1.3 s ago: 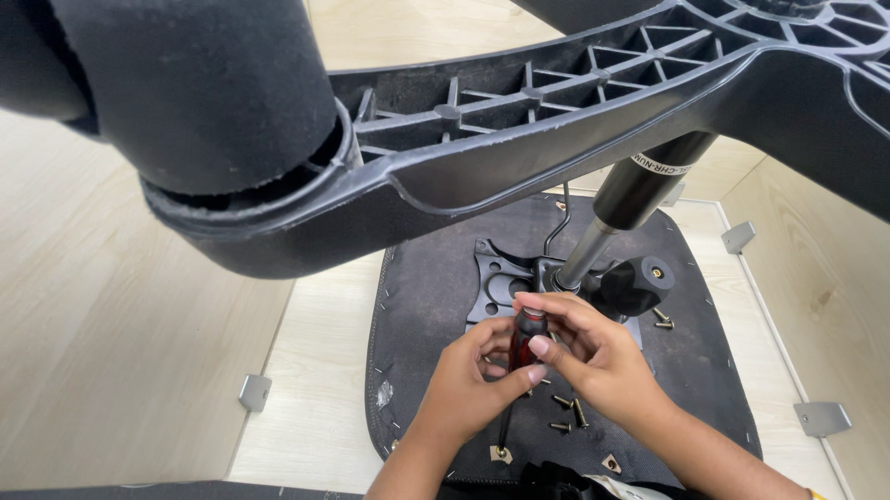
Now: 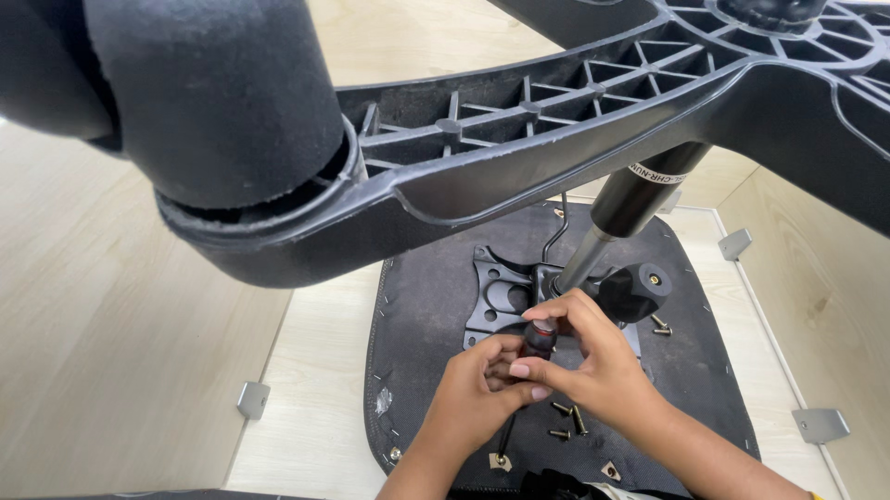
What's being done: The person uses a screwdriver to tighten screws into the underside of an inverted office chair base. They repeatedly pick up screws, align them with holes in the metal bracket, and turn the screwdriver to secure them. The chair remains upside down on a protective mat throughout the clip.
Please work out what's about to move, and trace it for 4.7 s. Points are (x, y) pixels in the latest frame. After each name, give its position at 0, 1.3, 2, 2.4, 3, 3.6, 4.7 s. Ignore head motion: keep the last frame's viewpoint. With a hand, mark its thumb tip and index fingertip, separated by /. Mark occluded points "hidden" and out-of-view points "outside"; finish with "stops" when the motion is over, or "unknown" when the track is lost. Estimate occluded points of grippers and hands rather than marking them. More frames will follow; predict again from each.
left hand: (545, 390)/(537, 349) (534, 387)/(522, 335) (533, 381)/(528, 336) (542, 385)/(532, 334) (545, 384)/(536, 342) (542, 381)/(534, 336) (539, 371)/(527, 332)
right hand: (520, 367)/(529, 318) (540, 356)/(523, 319) (533, 360)/(522, 314) (527, 362)/(522, 310) (529, 349)/(522, 307) (525, 353)/(522, 315) (534, 349)/(530, 314)

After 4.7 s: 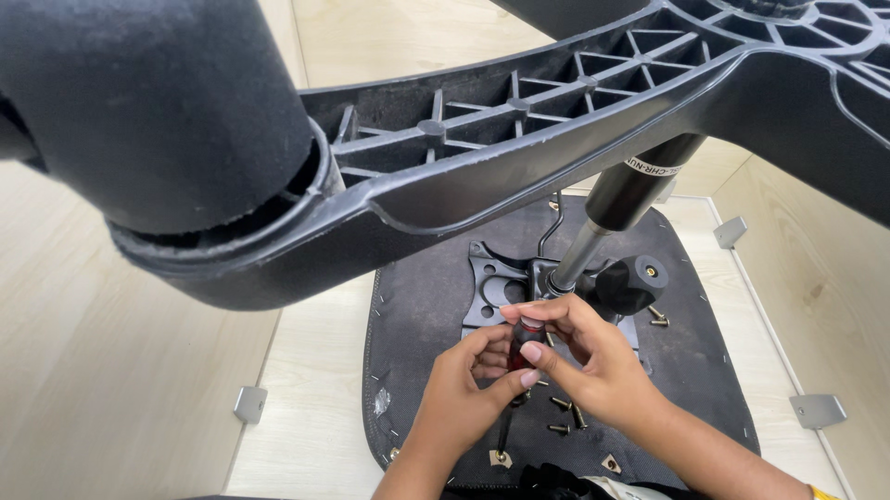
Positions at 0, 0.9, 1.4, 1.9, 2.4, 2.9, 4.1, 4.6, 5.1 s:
left hand: (537, 375)/(523, 335) (536, 386)/(526, 339) (539, 395)/(526, 344) (538, 392)/(530, 346) (540, 390)/(529, 346) (540, 391)/(529, 352) (536, 384)/(538, 349) (541, 390)/(538, 354) (543, 385)/(529, 333)
right hand: (531, 353)/(525, 317) (516, 361)/(522, 310) (521, 360)/(516, 311) (526, 366)/(515, 322) (531, 365)/(513, 321) (531, 366)/(511, 319) (524, 371)/(514, 327) (531, 371)/(516, 328) (535, 380)/(524, 319)

